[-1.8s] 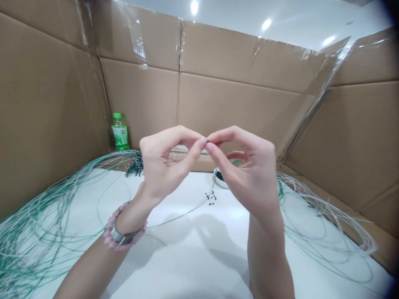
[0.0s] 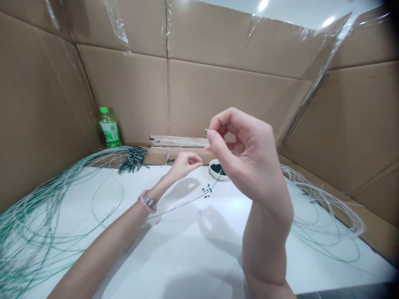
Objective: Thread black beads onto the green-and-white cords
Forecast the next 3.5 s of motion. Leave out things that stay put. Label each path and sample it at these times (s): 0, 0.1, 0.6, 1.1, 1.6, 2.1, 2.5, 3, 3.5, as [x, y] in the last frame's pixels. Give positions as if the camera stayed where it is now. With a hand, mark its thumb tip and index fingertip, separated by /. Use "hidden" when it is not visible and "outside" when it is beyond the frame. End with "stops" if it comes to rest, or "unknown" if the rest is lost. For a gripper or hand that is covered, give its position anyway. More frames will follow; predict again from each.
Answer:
green-and-white cord pair: [199, 198] [195, 196] [181, 200] [184, 201] [180, 195] [184, 200] [185, 204] [191, 217] [188, 200]
small black bead: hidden hidden [185, 129] [192, 136] [192, 135] [196, 136] [195, 136] [195, 135] hidden
right hand: [209, 132]/[211, 143] [210, 130]/[211, 139] [195, 141]/[192, 142] [200, 145]/[195, 147] [199, 138]/[193, 141] [203, 145]/[195, 144] [203, 144]/[196, 143] [203, 141]/[198, 147] [206, 160]/[203, 156]

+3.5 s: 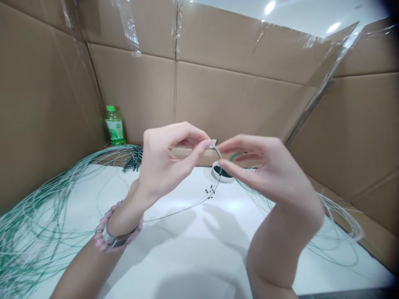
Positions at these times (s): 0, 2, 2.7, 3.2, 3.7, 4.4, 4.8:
green-and-white cord pair: [202, 202] [212, 204] [225, 204] [221, 210] [215, 213] [214, 210] [213, 211]
small black bead: hidden hidden hidden [201, 135] [206, 145] [212, 145] [212, 147]
right hand: [218, 164]/[215, 160] [218, 142]/[220, 151] [223, 141]/[227, 152] [220, 142]/[215, 148] [215, 154]/[217, 160] [218, 151]/[217, 160] [215, 152]/[221, 157]

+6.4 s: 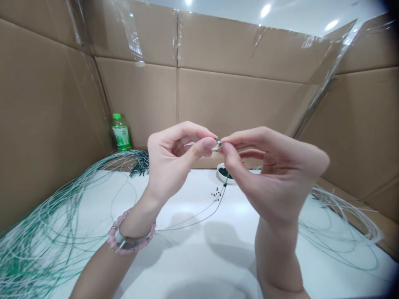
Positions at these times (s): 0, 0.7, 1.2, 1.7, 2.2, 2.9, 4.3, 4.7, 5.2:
green-and-white cord pair: [210, 213] [211, 213] [211, 209] [219, 200] [222, 198] [216, 206] [213, 207] [212, 207] [211, 210]
small black bead: hidden hidden hidden hidden hidden [211, 137] [215, 140] stops
left hand: [218, 140]/[218, 142] [217, 142]/[218, 148] [219, 140]/[215, 146] [213, 191]/[216, 190] [212, 191]/[211, 194] [216, 137]/[210, 144] [218, 141]/[216, 144] [217, 139]/[215, 143] [215, 143]/[219, 143]
right hand: [223, 150]/[224, 157] [218, 147]/[218, 155] [219, 149]/[215, 155] [232, 132]/[241, 142] [245, 126]/[246, 139] [221, 147]/[220, 153] [216, 149]/[222, 152] [224, 147]/[224, 156] [220, 147]/[218, 154]

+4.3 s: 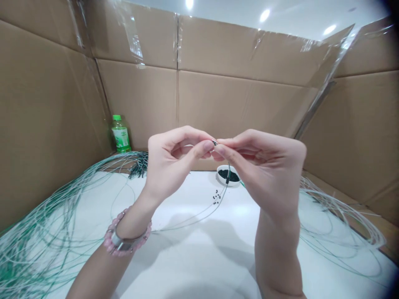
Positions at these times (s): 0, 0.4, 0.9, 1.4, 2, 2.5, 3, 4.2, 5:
green-and-white cord pair: [211, 212] [210, 212] [210, 215] [209, 212] [214, 212] [222, 203] [221, 203] [218, 214] [219, 214]
small black bead: [214, 143] [217, 145] [216, 143] [224, 157] [233, 172] [243, 166] [243, 163] hidden hidden
left hand: [217, 144]/[215, 146] [216, 142]/[214, 146] [215, 146]/[218, 146] [213, 146]/[211, 151] [218, 144]/[218, 150] [213, 201]/[218, 200] [214, 198]/[213, 199] [221, 151]/[221, 153] [218, 160]/[222, 161]
right hand: [215, 152]/[221, 156] [223, 150]/[223, 159] [219, 150]/[217, 157] [220, 157]/[223, 162] [225, 150]/[225, 156] [243, 128]/[241, 135] [242, 129]/[246, 138] [226, 156]/[227, 162] [222, 163]/[221, 171]

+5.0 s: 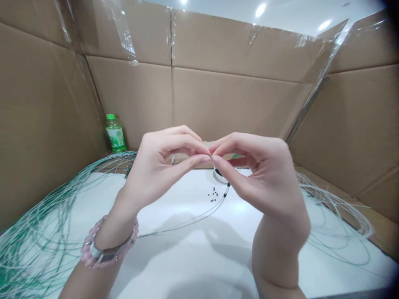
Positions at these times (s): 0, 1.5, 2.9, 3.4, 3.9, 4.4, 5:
green-and-white cord pair: [211, 212] [206, 212] [203, 213] [207, 215] [222, 203] [215, 198] [203, 207]
left hand: [210, 158]/[214, 159] [209, 150]/[215, 150] [203, 144]/[202, 153] [206, 141]/[203, 149] unknown
right hand: [215, 161]/[212, 169] [217, 152]/[217, 161] [209, 152]/[211, 159] [211, 151]/[208, 156] [242, 131]/[238, 140] [229, 134]/[232, 142] [212, 144]/[211, 150]

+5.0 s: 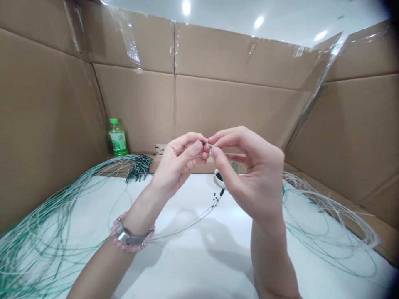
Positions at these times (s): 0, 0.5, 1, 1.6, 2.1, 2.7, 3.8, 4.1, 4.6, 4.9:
small black bead: [203, 144] [206, 150] [209, 148] [209, 150] [208, 149] [204, 144] [209, 147] [210, 148] [211, 148] hidden
left hand: [208, 144]/[205, 144] [213, 152]/[203, 149] [214, 149]/[207, 147] [212, 154]/[207, 150] [209, 151]/[209, 149] [205, 143]/[202, 146] [208, 146]/[206, 149] [210, 148]/[206, 150] [210, 152]/[211, 151] [208, 148]/[209, 152]
right hand: [214, 151]/[214, 157] [214, 158]/[213, 165] [216, 155]/[213, 163] [216, 157]/[214, 166] [214, 154]/[213, 161] [221, 150]/[218, 155] [220, 153]/[213, 160] [220, 153]/[213, 160] [217, 152]/[214, 159] [210, 153]/[211, 161]

